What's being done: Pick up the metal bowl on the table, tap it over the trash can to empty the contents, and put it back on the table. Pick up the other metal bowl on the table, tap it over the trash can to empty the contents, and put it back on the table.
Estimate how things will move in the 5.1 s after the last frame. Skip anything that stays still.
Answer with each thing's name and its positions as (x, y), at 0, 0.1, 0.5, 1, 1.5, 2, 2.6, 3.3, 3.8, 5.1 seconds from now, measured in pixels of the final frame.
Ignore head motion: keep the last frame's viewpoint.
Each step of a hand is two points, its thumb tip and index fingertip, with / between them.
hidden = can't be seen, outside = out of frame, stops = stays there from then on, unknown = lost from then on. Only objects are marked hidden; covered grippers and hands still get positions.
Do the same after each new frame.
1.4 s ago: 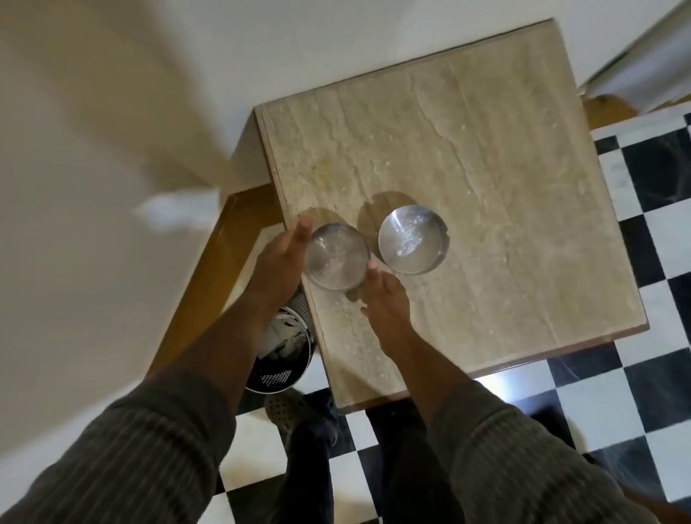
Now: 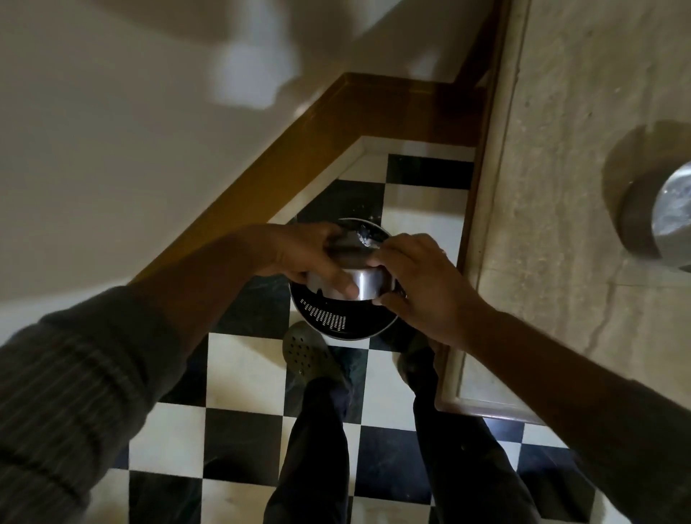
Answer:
round steel bowl: (352, 268) (350, 271) (344, 269) (341, 279) (344, 272) (343, 269) (403, 223) (560, 193) stops
round steel bowl: (667, 217) (667, 217) (667, 217) (667, 217) (667, 217) (667, 217) (667, 217) (667, 217) (667, 217) (614, 195)
left hand: (354, 295)/(354, 247) (359, 303)/(358, 242) (351, 321)/(331, 225) (348, 325)/(320, 247) (358, 318)/(323, 235) (301, 249)/(310, 249) (362, 189)/(362, 195) (576, 126)/(534, 155) (521, 239)/(513, 269) outside
right hand: (381, 306)/(372, 265) (382, 305)/(371, 269) (353, 302)/(400, 194) (325, 352)/(341, 242) (370, 327)/(353, 263) (378, 275)/(371, 262) (454, 236)/(438, 245) (592, 227)/(570, 237) (628, 264)/(604, 285) outside

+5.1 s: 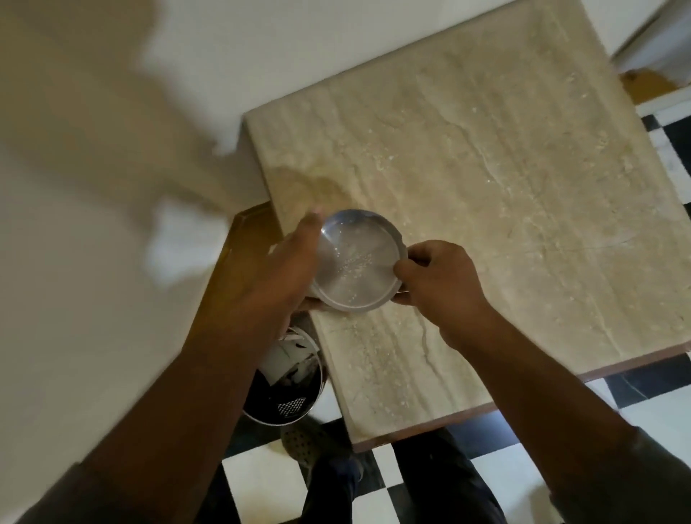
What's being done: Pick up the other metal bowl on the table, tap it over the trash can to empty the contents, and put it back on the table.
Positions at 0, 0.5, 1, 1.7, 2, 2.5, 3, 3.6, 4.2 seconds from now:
round steel bowl: (356, 260) (239, 369) (254, 381) (266, 364) (274, 358) (273, 364) (268, 361) (263, 346) (413, 245)
left hand: (305, 206)/(327, 229) (170, 362)/(192, 365) (217, 382)/(233, 382) (266, 410)/(228, 337) (275, 394)/(230, 338) (271, 402)/(227, 343) (213, 368)/(222, 362) (188, 357)/(210, 350) (365, 247)/(376, 242)
right hand: (393, 271)/(388, 267) (247, 376)/(242, 369) (258, 397)/(250, 381) unknown

